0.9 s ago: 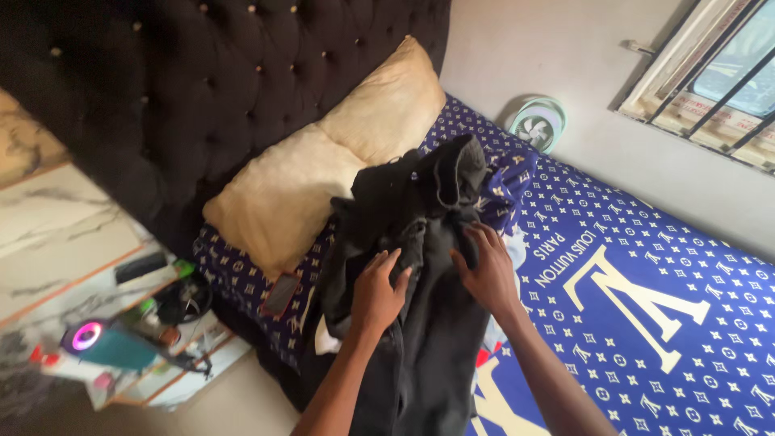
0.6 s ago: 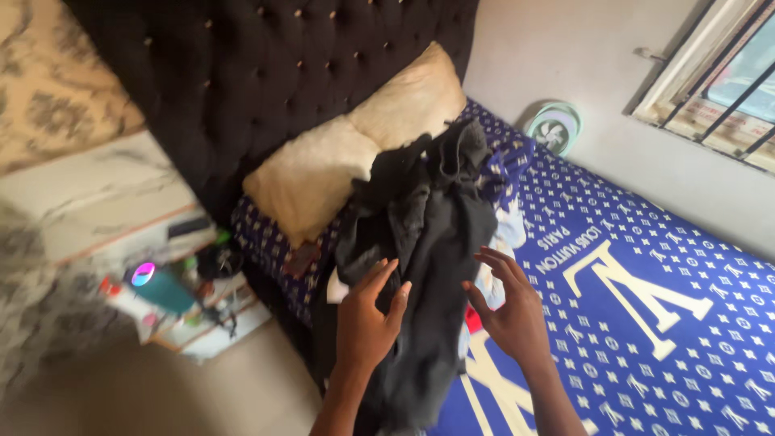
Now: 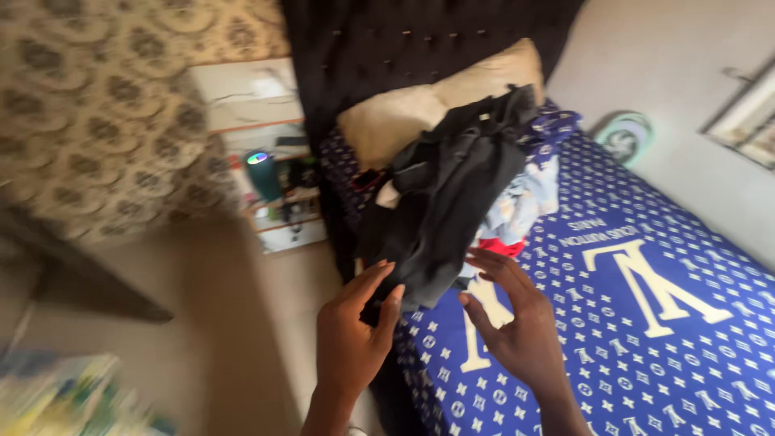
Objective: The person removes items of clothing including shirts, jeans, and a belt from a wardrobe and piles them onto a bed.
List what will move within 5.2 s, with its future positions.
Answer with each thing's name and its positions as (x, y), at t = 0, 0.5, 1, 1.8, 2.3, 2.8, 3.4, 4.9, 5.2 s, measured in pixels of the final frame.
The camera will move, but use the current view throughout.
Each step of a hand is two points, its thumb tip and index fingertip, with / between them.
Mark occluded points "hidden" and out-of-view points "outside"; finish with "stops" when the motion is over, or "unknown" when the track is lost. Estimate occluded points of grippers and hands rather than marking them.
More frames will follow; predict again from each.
left hand: (398, 291)/(387, 265) outside unknown
right hand: (457, 294)/(466, 258) outside unknown

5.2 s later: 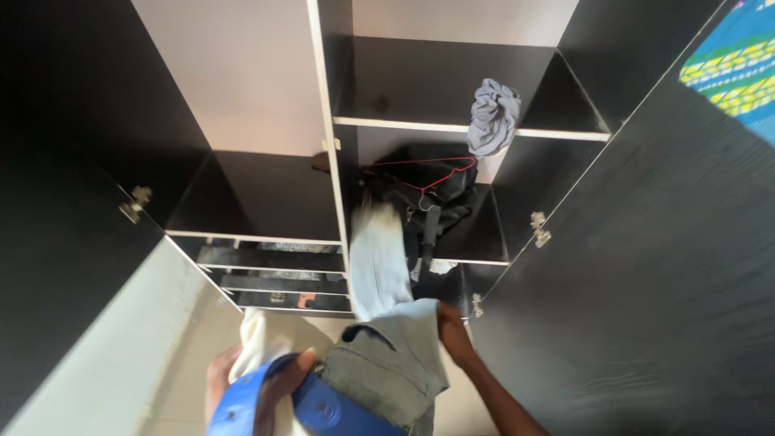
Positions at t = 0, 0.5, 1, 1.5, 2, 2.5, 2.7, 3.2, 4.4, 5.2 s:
light blue jeans with blue belt: (381, 351) (405, 379) outside outside hidden hidden hidden hidden hidden hidden
cream garment: (260, 351) (318, 298) (527, 378) outside hidden hidden hidden hidden hidden hidden
left hand: (303, 360)/(277, 349) (346, 319)/(340, 304) (521, 403)/(521, 382) outside unknown
right hand: (429, 311)/(417, 306) (487, 368)/(489, 349) outside unknown

